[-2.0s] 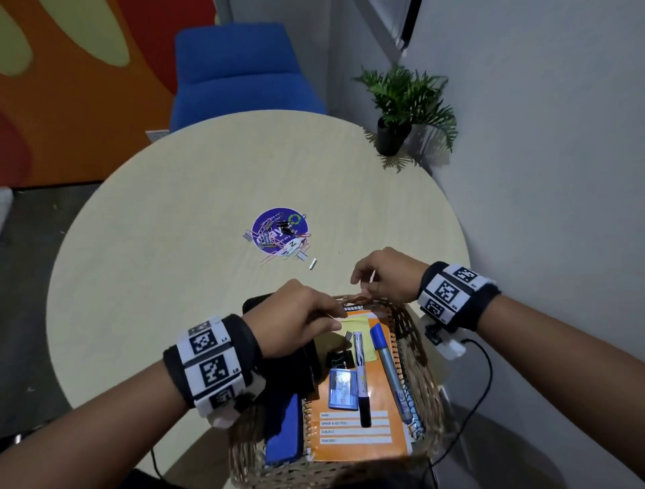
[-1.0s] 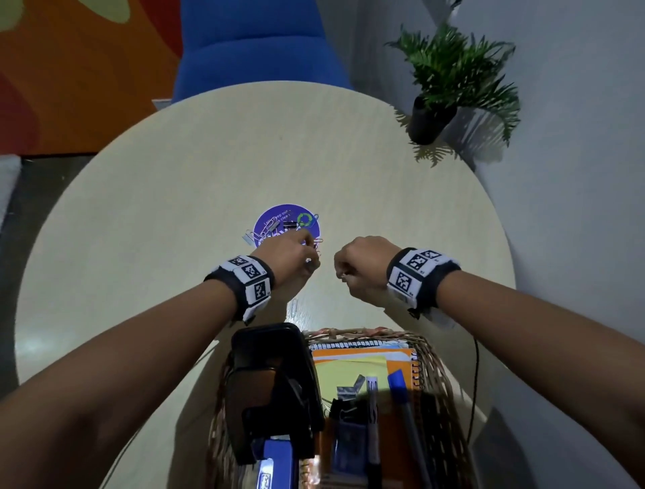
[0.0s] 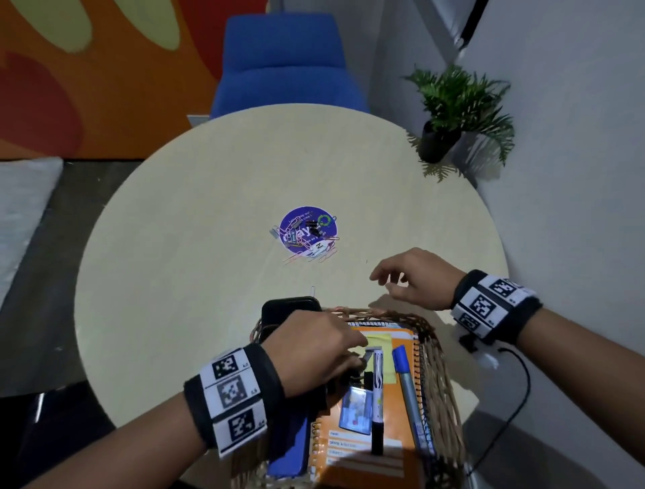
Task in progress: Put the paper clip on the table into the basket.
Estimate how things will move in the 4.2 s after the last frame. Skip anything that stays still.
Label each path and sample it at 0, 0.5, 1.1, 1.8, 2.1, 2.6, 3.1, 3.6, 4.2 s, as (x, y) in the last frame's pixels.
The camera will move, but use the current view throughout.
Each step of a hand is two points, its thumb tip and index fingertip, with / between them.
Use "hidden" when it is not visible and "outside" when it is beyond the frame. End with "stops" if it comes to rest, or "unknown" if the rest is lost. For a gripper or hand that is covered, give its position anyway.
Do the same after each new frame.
silver staple strip: (274, 233) (274, 233) (278, 230) (256, 253) (286, 282) (367, 361) hidden hidden hidden
pale paper clip: (313, 290) (313, 290) (307, 285) (367, 275) (383, 325) hidden hidden hidden hidden
light pink paper clip: hidden hidden hidden hidden hidden hidden (278, 228) (279, 236) (259, 241)
green paper clip: (334, 218) (334, 218) (334, 218) (334, 218) (334, 218) (334, 218) (334, 218) (332, 221) (363, 233)
left hand: (363, 357)/(364, 344) (249, 238)/(250, 236) (275, 230)/(276, 230) (255, 257)/(257, 255) (309, 290)/(307, 287) (373, 357)/(368, 342) (264, 223)/(267, 217) (271, 237)/(274, 235) (279, 250)/(276, 250)
right hand: (388, 287)/(372, 281) (318, 281)/(315, 280) (315, 285)/(315, 285) (371, 276)/(364, 274) (393, 316)/(379, 318) (400, 319)/(383, 319) (355, 240)/(348, 233) (342, 227)/(337, 229) (372, 233)/(364, 233)

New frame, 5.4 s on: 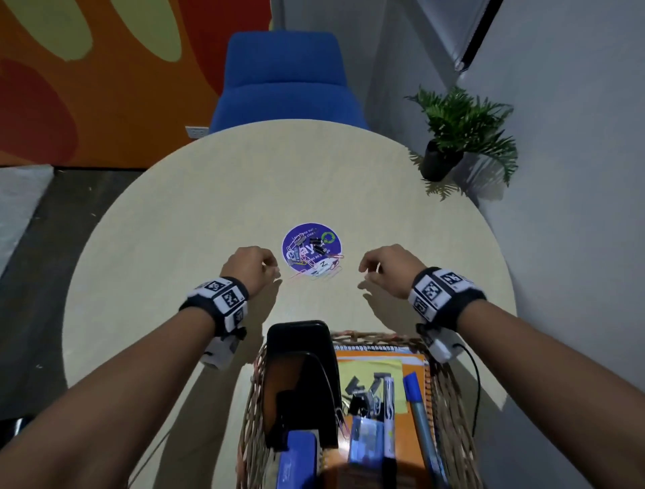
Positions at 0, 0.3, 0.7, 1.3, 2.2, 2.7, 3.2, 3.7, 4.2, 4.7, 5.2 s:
silver paper clip: hidden (297, 261) (284, 266) (326, 292) hidden hidden hidden hidden hidden hidden hidden
red striped paper clip: (338, 256) (338, 256) (338, 256) (364, 248) hidden hidden hidden hidden hidden hidden hidden
colored paper clip: hidden hidden hidden hidden hidden (293, 249) (289, 256) (297, 258) (382, 388) hidden hidden
pink paper clip: hidden hidden hidden hidden hidden (335, 266) (333, 263) (352, 246) (391, 357) hidden hidden
left hand: (277, 271)/(275, 270) (293, 262)/(288, 259) (283, 266)/(282, 265) (327, 294)/(328, 291) (270, 256)/(271, 253) (293, 251)/(292, 241) (287, 254)/(282, 255) (295, 261)/(292, 262) (387, 392)/(386, 371) (277, 268)/(274, 268) (293, 259)/(291, 259)
right hand: (369, 276)/(362, 273) (349, 259)/(345, 255) (341, 256)/(344, 258) (369, 256)/(364, 251) (370, 309)/(360, 310) (348, 256)/(342, 260) (342, 261)/(336, 265) (360, 245)/(355, 245) (404, 343)/(390, 351) (387, 342)/(379, 340) (355, 268)/(349, 271)

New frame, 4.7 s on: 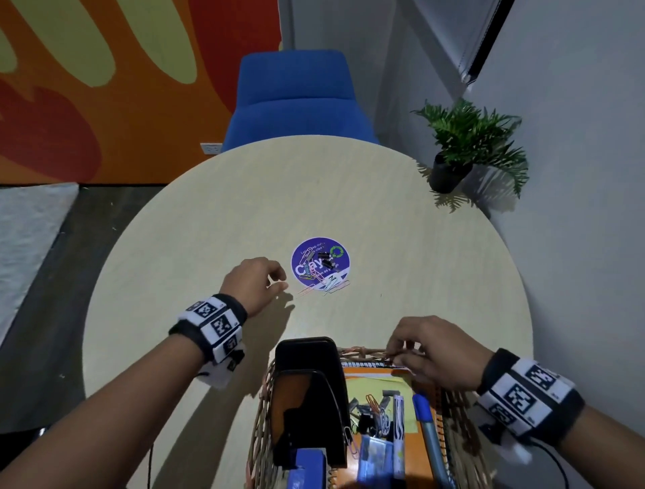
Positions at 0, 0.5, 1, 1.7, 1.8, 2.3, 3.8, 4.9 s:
yellow paper clip: hidden (307, 278) (294, 281) (300, 301) (325, 326) hidden hidden hidden
pale pink paper clip: (338, 288) (338, 288) (337, 283) (353, 281) (374, 313) hidden hidden hidden
blue paper clip: hidden hidden hidden hidden hidden hidden (308, 265) (305, 293)
white paper clip: hidden hidden hidden hidden hidden hidden (333, 280) (376, 323)
left hand: (286, 284)/(282, 283) (302, 274)/(300, 273) (284, 278)/(288, 283) (291, 300)/(298, 299) (312, 323)/(319, 324) (363, 390)/(385, 386) (303, 272)/(302, 274) (300, 303)/(294, 294)
right hand: (395, 359)/(387, 357) (364, 283)/(358, 285) (344, 286)/(342, 279) (367, 279)/(359, 276) (382, 308)/(375, 308) (423, 349)/(407, 347) (339, 281)/(338, 277) (389, 326)/(388, 324)

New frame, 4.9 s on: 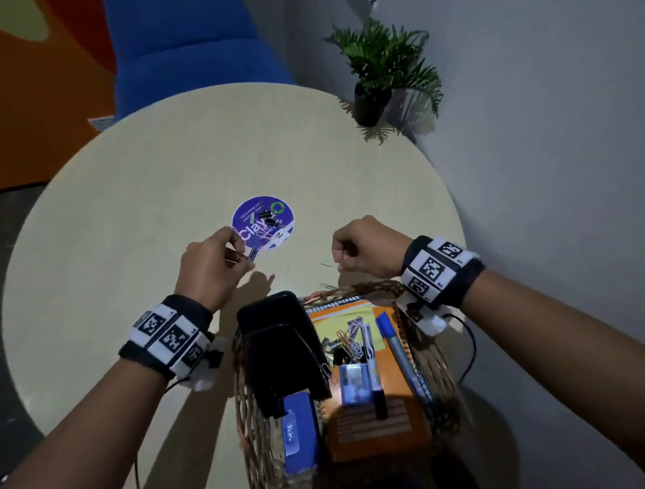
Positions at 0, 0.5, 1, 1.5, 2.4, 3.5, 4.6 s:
blue paper clip: (252, 255) (341, 340) hidden hidden hidden hidden hidden
large pink paper clip: hidden (258, 252) (258, 252) (258, 252) (220, 265) hidden hidden
left hand: (250, 267)/(240, 259) (334, 355)/(333, 349) (231, 275)/(228, 271) (237, 235)/(242, 227) (213, 271)/(214, 266) (234, 290)/(240, 281) (240, 270)/(243, 266)
right hand: (342, 264)/(341, 263) (398, 313)/(396, 305) (365, 287)/(363, 279) (288, 233)/(289, 237) (282, 245)/(286, 236) (364, 293)/(357, 295) (273, 225)/(273, 221)

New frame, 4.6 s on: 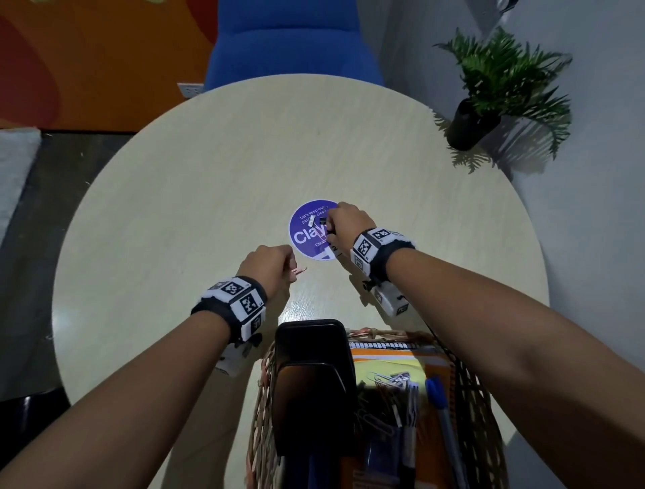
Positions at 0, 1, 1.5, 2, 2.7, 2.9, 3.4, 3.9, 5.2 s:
large pink paper clip: (299, 270) (407, 439) hidden hidden hidden hidden hidden hidden hidden
black binder clip: (329, 228) (440, 368) (441, 471) (441, 471) (441, 471) (441, 471) (441, 471) (441, 471) hidden
gold paper clip: hidden hidden hidden hidden (304, 256) (306, 273) (341, 307) hidden hidden
red striped paper clip: hidden (351, 245) (351, 245) (351, 245) (350, 244) (352, 252) (420, 314) (449, 400) hidden
white paper clip: (311, 221) (311, 221) (311, 221) (311, 221) (311, 221) (311, 221) (311, 221) (311, 221) (304, 234)
left hand: (287, 274)/(291, 272) (404, 432)/(408, 434) (303, 292)/(309, 279) (307, 236)/(310, 232) (301, 255)/(303, 254) (297, 270)/(299, 272) (338, 320)/(336, 310) (366, 364)/(376, 356) (301, 244)/(299, 235)
right hand: (333, 235)/(333, 230) (446, 364)/(429, 343) (442, 397)/(423, 370) (365, 249)/(362, 241) (350, 243)/(354, 243) (355, 247)/(362, 249) (418, 300)/(409, 294) (442, 377)/(425, 373) (336, 225)/(332, 223)

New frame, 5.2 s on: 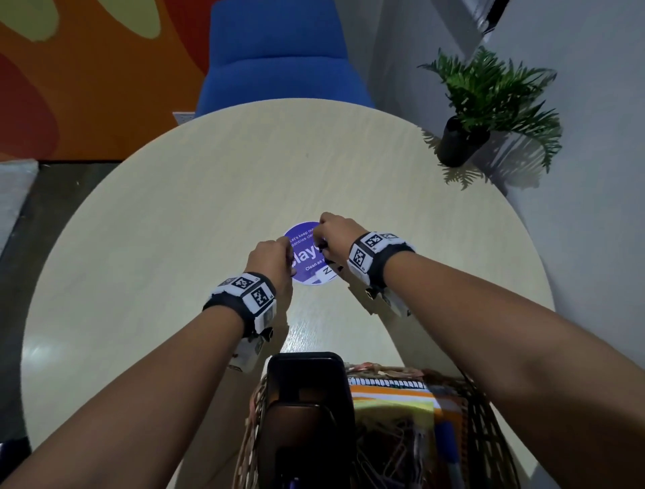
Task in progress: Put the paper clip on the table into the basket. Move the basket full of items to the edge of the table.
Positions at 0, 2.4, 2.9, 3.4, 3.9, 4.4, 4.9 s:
wicker basket of stationery: (373, 434) hidden hidden hidden (371, 361) (428, 283) (440, 259)
black binder clip: hidden hidden hidden hidden (408, 444) (477, 308) (495, 268)

